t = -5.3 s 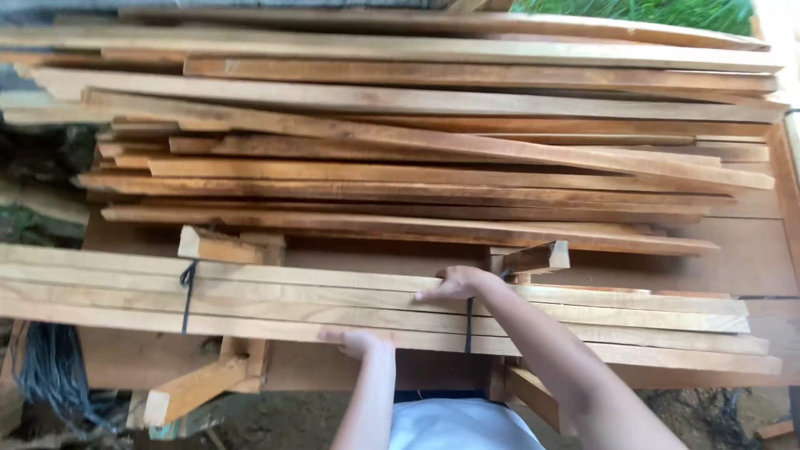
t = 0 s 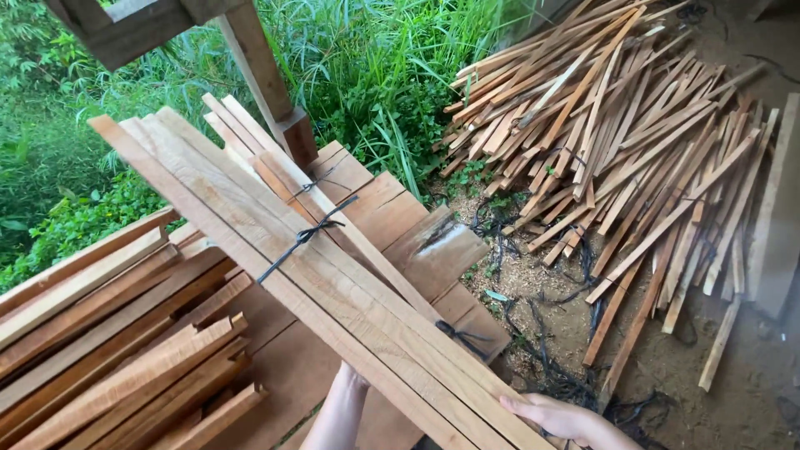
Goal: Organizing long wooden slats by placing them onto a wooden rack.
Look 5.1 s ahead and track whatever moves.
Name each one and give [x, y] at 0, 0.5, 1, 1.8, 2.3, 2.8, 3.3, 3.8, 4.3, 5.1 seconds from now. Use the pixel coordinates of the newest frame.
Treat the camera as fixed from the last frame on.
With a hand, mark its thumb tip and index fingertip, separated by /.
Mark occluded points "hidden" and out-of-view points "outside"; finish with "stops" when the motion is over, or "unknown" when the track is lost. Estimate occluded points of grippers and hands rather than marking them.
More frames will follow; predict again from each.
tied bundle of wooden slats: [369, 319] [373, 266] [368, 268] [355, 261] [354, 261] [351, 260] [347, 253] [358, 254] [362, 265] [374, 265]
right hand: [504, 399]/[501, 400] [446, 316]/[451, 342] [425, 293]/[442, 293] [430, 301]/[429, 304] [418, 318]/[442, 306] [389, 283]/[401, 272] [373, 274]/[389, 252] [466, 317]/[467, 318] [490, 349]/[481, 360] [492, 355]/[493, 340]

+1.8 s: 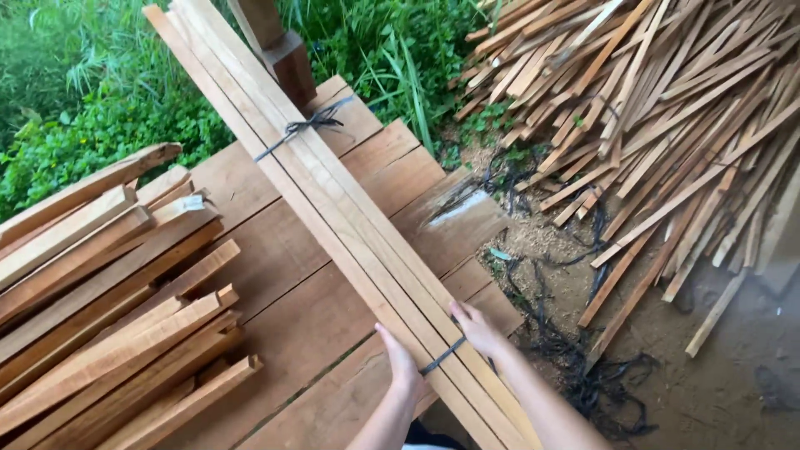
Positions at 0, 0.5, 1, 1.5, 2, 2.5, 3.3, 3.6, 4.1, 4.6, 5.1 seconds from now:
tied bundle of wooden slats: [369, 250] [368, 251] [365, 251] [360, 241] [373, 244] [377, 257] [392, 260] [416, 303] stops
left hand: [377, 327]/[401, 323] [392, 328]/[396, 319] [345, 279]/[346, 279] [360, 264]/[353, 268] [369, 358]/[395, 347] [450, 384]/[460, 376] [470, 385]/[439, 368] [423, 404]/[396, 372] outside outside outside
right hand: [453, 303]/[450, 302] [440, 323]/[465, 307] [409, 283]/[421, 267] [390, 269]/[408, 243] [493, 324]/[490, 320] [515, 358]/[501, 363] [522, 372]/[523, 354] [518, 414]/[515, 391] outside outside outside

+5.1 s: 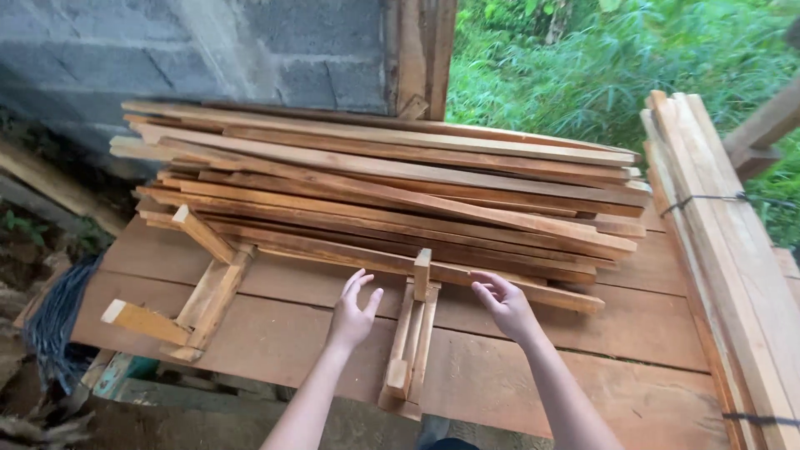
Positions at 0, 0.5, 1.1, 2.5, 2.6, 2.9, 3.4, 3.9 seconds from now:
orange-tan wooden slat: [369, 259] [369, 259] [369, 259] [357, 256] [358, 258] [354, 249] [309, 219] [330, 281]
left hand: [380, 294]/[373, 279] [325, 262]/[322, 251] [262, 243]/[257, 231] [304, 253]/[306, 236] [305, 253]/[307, 237] [298, 238]/[305, 223] [237, 210]/[242, 195] [265, 277]/[272, 260]
right hand: [477, 289]/[471, 275] [424, 254]/[427, 243] [407, 271]/[427, 250] [380, 266]/[380, 245] [383, 261]/[380, 244] [380, 261]/[382, 250] [339, 230]/[338, 207] [344, 291]/[348, 272]

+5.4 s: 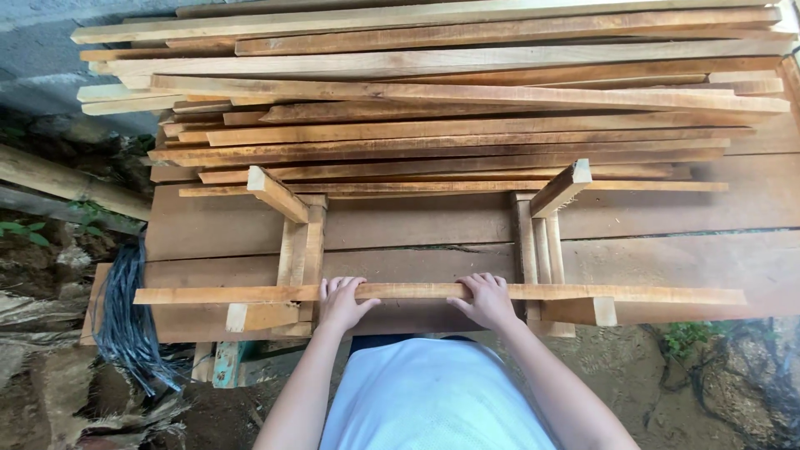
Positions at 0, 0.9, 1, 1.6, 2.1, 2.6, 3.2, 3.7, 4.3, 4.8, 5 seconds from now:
pale-ended wooden slat: [462, 95] [462, 95] [462, 95] [462, 95] [462, 95] [462, 95] [441, 100] [423, 203] [427, 246] [433, 284] [439, 286]
left hand: [377, 300]/[366, 283] [375, 313]/[365, 297] [374, 314]/[365, 296] [378, 314]/[371, 295] [383, 306]/[368, 303] [415, 181]/[407, 175] [404, 114]/[405, 89] [361, 221]/[362, 199] [373, 260]/[370, 243] [398, 310]/[374, 279] [395, 315]/[382, 277]
right hand: [452, 300]/[459, 285] [453, 308]/[459, 292] [453, 308]/[459, 292] [456, 307]/[462, 292] [454, 308]/[462, 294] [454, 172]/[462, 159] [484, 111]/[489, 87] [465, 204]/[468, 186] [437, 251]/[442, 238] [443, 283]/[444, 276] [439, 286]/[450, 282]

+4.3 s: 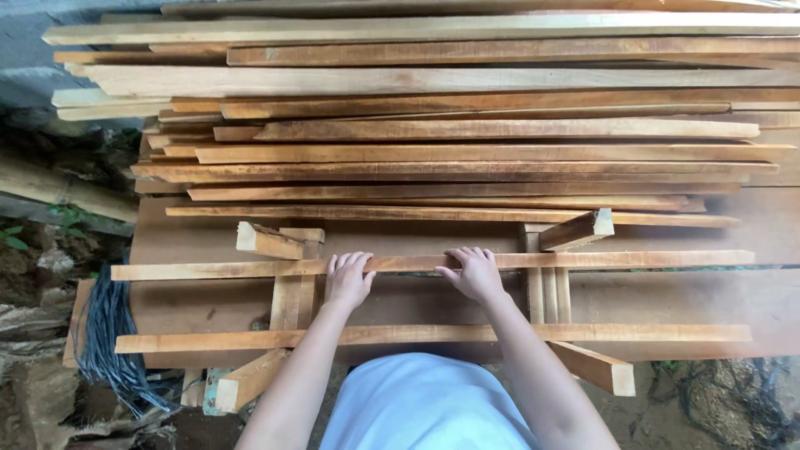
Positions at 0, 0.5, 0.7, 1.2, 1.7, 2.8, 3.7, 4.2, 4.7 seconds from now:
orange-tan wooden slat: [434, 334] [436, 321] [440, 323] [444, 324] [433, 315] [433, 315] [433, 315] [433, 315] [441, 306]
pale-ended wooden slat: [431, 262] [436, 304] [443, 305] [446, 307] [434, 299] [434, 299] [434, 299] [434, 299] [442, 291]
reddish-brown wooden slat: [450, 170] [450, 170] [450, 170] [450, 170] [450, 170] [445, 189] [414, 232] [424, 244] [437, 273]
left hand: [374, 276]/[371, 257] [399, 334]/[374, 299] [396, 337]/[383, 296] [401, 335]/[382, 303] [398, 260]/[386, 238] [364, 201]/[361, 186] [366, 255]/[367, 233] [376, 262]/[376, 245] [402, 312]/[379, 266]
right hand: [441, 271]/[447, 255] [447, 305]/[448, 296] [443, 310]/[454, 302] [433, 312]/[458, 311] [454, 238]/[469, 221] [467, 203]/[474, 182] [424, 249]/[433, 228] [426, 255]/[438, 244] [432, 281]/[443, 270]

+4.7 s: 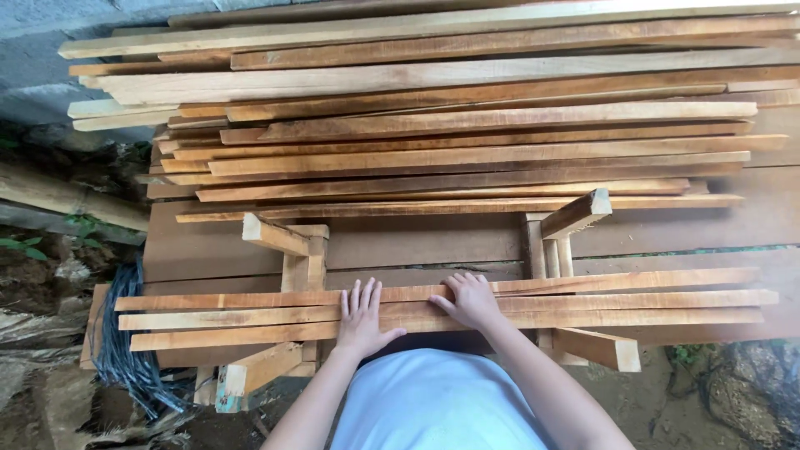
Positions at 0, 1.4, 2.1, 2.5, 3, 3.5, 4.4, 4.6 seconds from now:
orange-tan wooden slat: [444, 324] [433, 338] stops
pale-ended wooden slat: [444, 309] [433, 322] stops
reddish-brown wooden slat: [438, 292] [427, 305] stops
dark-streaked golden wooden slat: [456, 207] [435, 217] [413, 191] [418, 268] [428, 278] [432, 295] [432, 296] [432, 289]
left hand: [404, 332]/[379, 285] [377, 241]/[373, 217] [352, 202]/[341, 182] [366, 286]/[359, 266] [378, 298]/[370, 280] [403, 374]/[386, 316] [378, 347]/[391, 320] [387, 370]/[389, 319]
right hand: [433, 299]/[444, 286] [471, 233]/[464, 209] [457, 215]/[477, 188] [441, 280]/[455, 259] [434, 282]/[443, 276] [433, 303]/[444, 294] [431, 301]/[445, 295] [430, 293]/[441, 277]

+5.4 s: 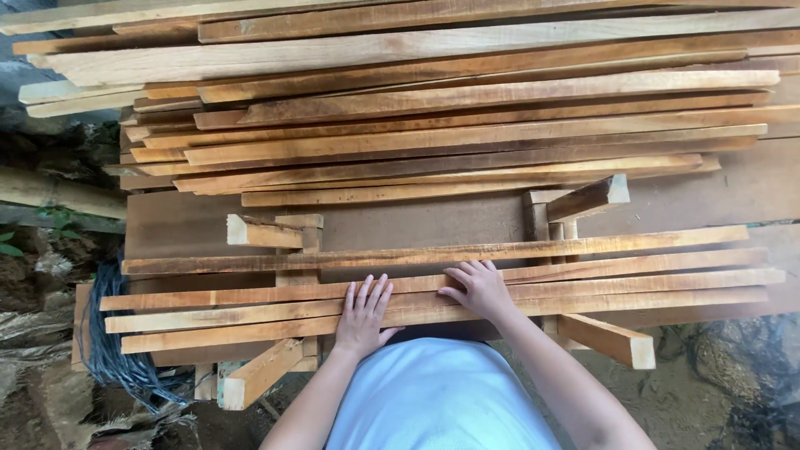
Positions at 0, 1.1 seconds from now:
left hand: [400, 331]/[391, 286] [393, 311]/[384, 292]
right hand: [440, 289]/[447, 271] [442, 309]/[442, 283]

